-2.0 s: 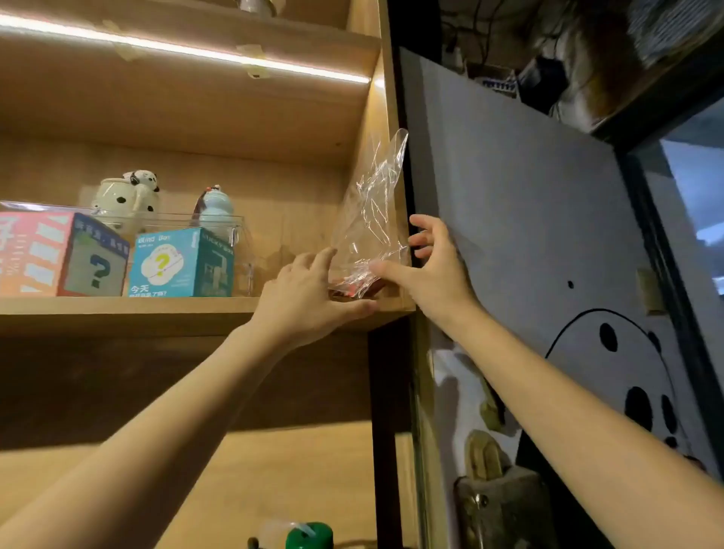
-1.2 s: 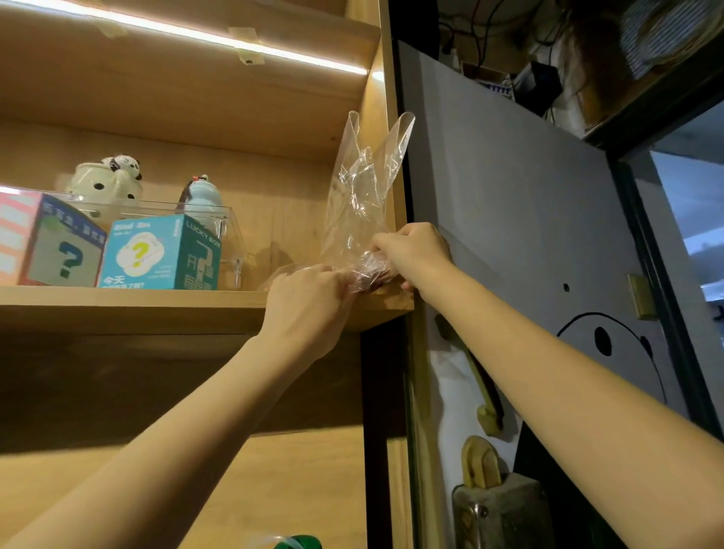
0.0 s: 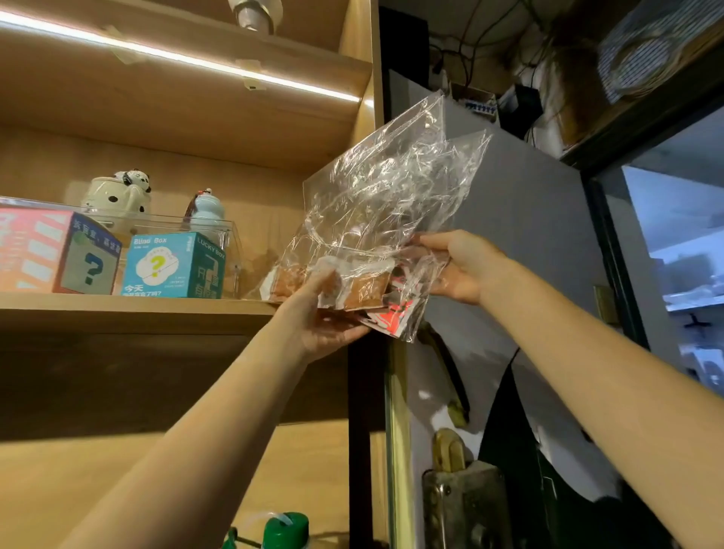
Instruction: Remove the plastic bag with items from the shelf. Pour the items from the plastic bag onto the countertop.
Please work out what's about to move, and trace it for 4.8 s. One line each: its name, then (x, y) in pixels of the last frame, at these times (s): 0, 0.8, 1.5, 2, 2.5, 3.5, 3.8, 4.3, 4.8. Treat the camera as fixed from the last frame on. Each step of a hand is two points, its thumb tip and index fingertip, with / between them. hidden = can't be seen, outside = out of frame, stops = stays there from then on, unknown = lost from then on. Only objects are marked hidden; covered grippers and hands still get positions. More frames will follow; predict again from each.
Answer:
clear plastic bag for brown sachets: (362, 215) (352, 304) hidden hidden hidden hidden hidden hidden hidden
clear plastic bag of red sachets: (413, 243) (470, 395) hidden hidden hidden hidden hidden hidden hidden
bunch of brown and white sachets: (330, 285) (300, 412) hidden hidden hidden hidden hidden hidden hidden
left hand: (344, 270)/(356, 291) (334, 406)/(340, 411) unknown
right hand: (415, 245)/(403, 242) (442, 354)/(412, 326) unknown

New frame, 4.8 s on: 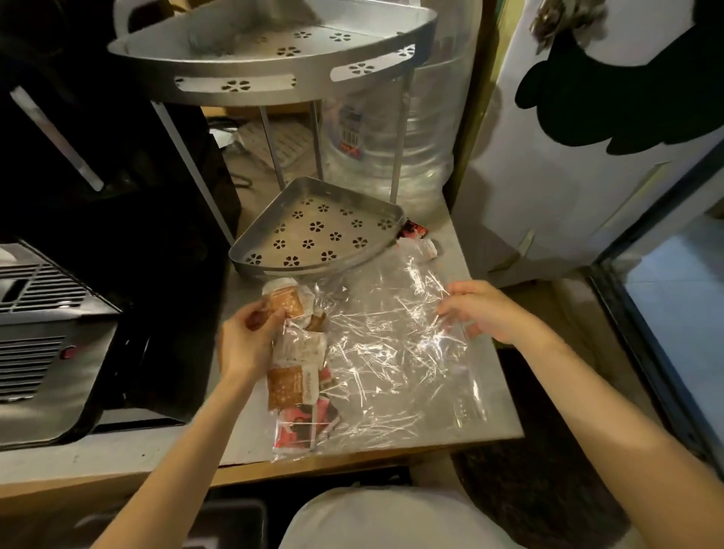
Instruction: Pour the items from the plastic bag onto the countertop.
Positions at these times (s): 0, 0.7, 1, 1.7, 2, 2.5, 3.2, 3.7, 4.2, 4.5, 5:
clear plastic bag for brown sachets: (368, 345) (370, 343) (372, 342) (375, 346) (375, 343) (376, 346) (372, 348) (383, 342) (407, 342) (407, 347) (388, 357)
bunch of brown and white sachets: (296, 345) (311, 340) (295, 331) stops
left hand: (283, 308)/(268, 298) (318, 285)/(304, 254) (381, 289)/(372, 258) (385, 305)/(382, 272) (384, 308)/(381, 274) (389, 292)/(390, 278) (399, 348)/(405, 326) (394, 367)/(395, 328) (398, 371)/(397, 331) (402, 374)/(400, 332) (370, 333)/(356, 297)
right hand: (436, 311)/(436, 309) (436, 279)/(442, 259) (396, 270)/(392, 242) (404, 263)/(401, 265) (439, 245)/(434, 244) (463, 254)/(459, 252) (425, 352)/(397, 315) (452, 331)/(447, 339) (537, 326)/(511, 328) (549, 336)/(513, 338) (435, 294)/(422, 274)

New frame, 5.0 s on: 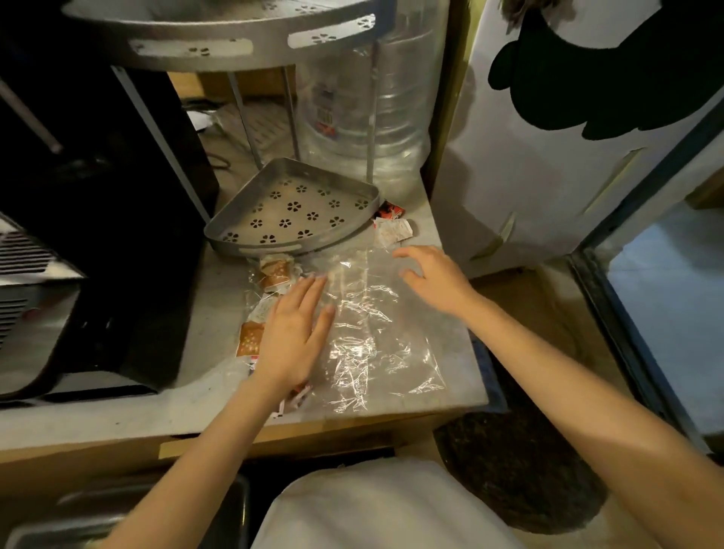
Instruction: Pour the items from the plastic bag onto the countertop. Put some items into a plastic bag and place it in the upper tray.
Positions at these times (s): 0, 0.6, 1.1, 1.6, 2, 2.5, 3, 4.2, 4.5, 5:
clear plastic bag for brown sachets: (356, 328) (340, 339) (322, 331) (326, 302) (344, 299) (342, 311) (340, 310) (355, 278) (368, 218) (315, 41)
bunch of brown and white sachets: (266, 306) (275, 310) (279, 305) (299, 265) (332, 266) (337, 271) (337, 264) (360, 215) (378, 150) outside
left hand: (336, 302)/(325, 270) (287, 344)/(232, 326) (268, 345)/(237, 328) (268, 288)/(246, 260) (291, 262)/(273, 225) (264, 270)/(252, 270) (252, 256)/(244, 251) (289, 220)/(293, 208) (296, 151)/(305, 140) outside
right hand: (404, 268)/(392, 249) (287, 294)/(296, 258) (301, 303)/(306, 277) (329, 265)/(334, 251) (354, 256)/(366, 258) (362, 236)/(376, 249) (361, 241)/(363, 247) (401, 186)/(387, 190) (434, 112)/(419, 114) outside

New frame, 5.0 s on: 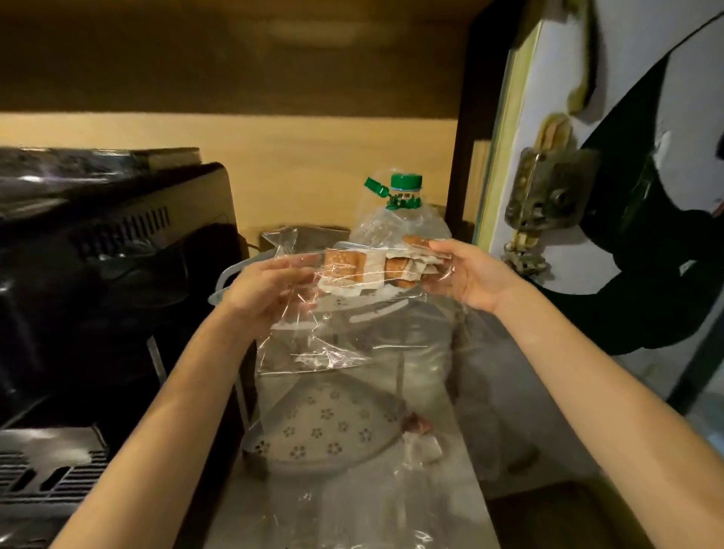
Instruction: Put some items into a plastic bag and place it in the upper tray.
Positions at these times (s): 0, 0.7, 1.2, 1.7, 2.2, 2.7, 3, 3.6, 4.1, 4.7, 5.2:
clear plastic bag for brown sachets: (368, 323) (314, 174) (319, 87) (311, 89) (320, 190) (311, 238) (313, 234) (322, 214) (319, 198) (312, 193) (318, 156)
bunch of brown and white sachets: (380, 269) (330, 117) (327, 44) (332, 57) (335, 179) (341, 249) (339, 253) (354, 237) (341, 233) (334, 230) (337, 210)
left hand: (313, 276)/(324, 262) (269, 129)/(277, 117) (261, 50)/(267, 42) (259, 46)/(266, 33) (272, 145)/(279, 137) (283, 222)/(278, 213) (280, 224)/(284, 218) (278, 175)/(277, 172) (276, 206)/(281, 213) (267, 196)/(271, 201) (261, 154)/(268, 160)
right hand: (429, 245)/(416, 247) (377, 110)/(373, 116) (367, 51)/(370, 56) (365, 61)/(365, 48) (364, 166)/(375, 156) (371, 205)/(367, 198) (366, 234)/(360, 206) (382, 169)/(369, 165) (374, 156)/(367, 169) (382, 196)/(377, 187) (382, 154)/(376, 152)

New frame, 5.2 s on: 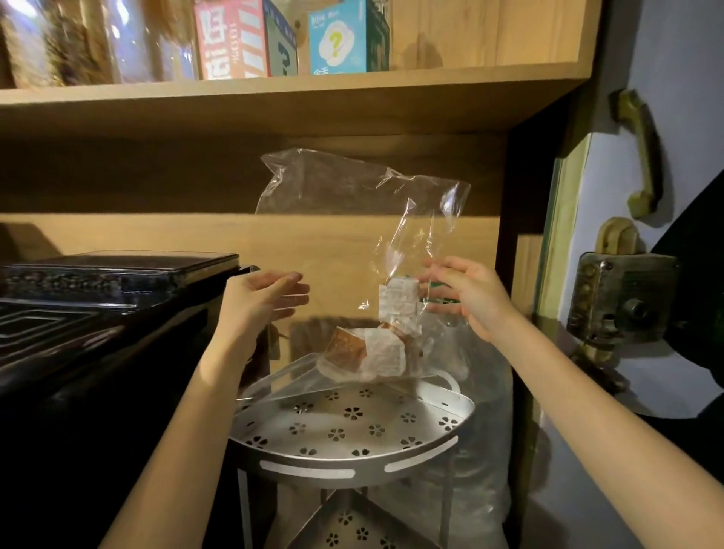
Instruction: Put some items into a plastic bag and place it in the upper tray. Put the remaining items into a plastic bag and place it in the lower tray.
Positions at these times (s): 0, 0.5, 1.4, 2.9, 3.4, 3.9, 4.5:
clear plastic bag for brown sachets: (356, 272) (353, 278) (358, 301) (384, 250) (429, 410) outside outside
bunch of brown and white sachets: (376, 340) (373, 353) (362, 414) (373, 425) stops
left hand: (298, 271)/(304, 276) (294, 264)/(304, 270) (299, 282)/(305, 287) (303, 246)/(329, 263) (330, 396)/(344, 367) outside outside
right hand: (426, 269)/(418, 266) (428, 276)/(418, 270) (414, 290)/(410, 286) (482, 228)/(469, 218) (542, 404)/(522, 384) outside outside

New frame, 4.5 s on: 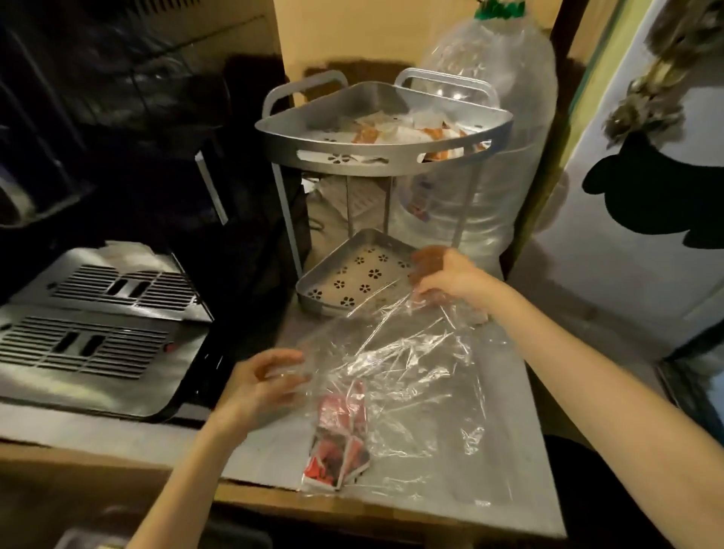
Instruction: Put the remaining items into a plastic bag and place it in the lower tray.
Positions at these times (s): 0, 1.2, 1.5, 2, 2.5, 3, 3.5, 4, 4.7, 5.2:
clear plastic bag for brown sachets: (373, 351) (294, 372) (299, 377) (303, 387) (313, 397) (301, 405) stops
clear plastic bag of red sachets: (396, 430) (396, 430) (396, 430) (405, 414) (446, 425) (456, 430) (452, 444) (478, 425) (423, 378) (377, 393)
left hand: (306, 375)/(305, 356) (315, 373)/(304, 345) (313, 376)/(303, 346) (314, 382)/(306, 349) (329, 383)/(313, 351) (417, 376)/(403, 336) (421, 403)/(403, 372) (425, 398)/(418, 361) (355, 344)/(368, 321) (342, 339)/(337, 316)
right hand: (418, 293)/(411, 263) (351, 304)/(340, 301) (390, 354)/(379, 340) (372, 390)/(391, 345) (411, 404)/(427, 357) (482, 374)/(507, 336) (514, 392)/(522, 393) (490, 333)/(500, 327) (453, 277)/(454, 274) (432, 328)/(464, 282)

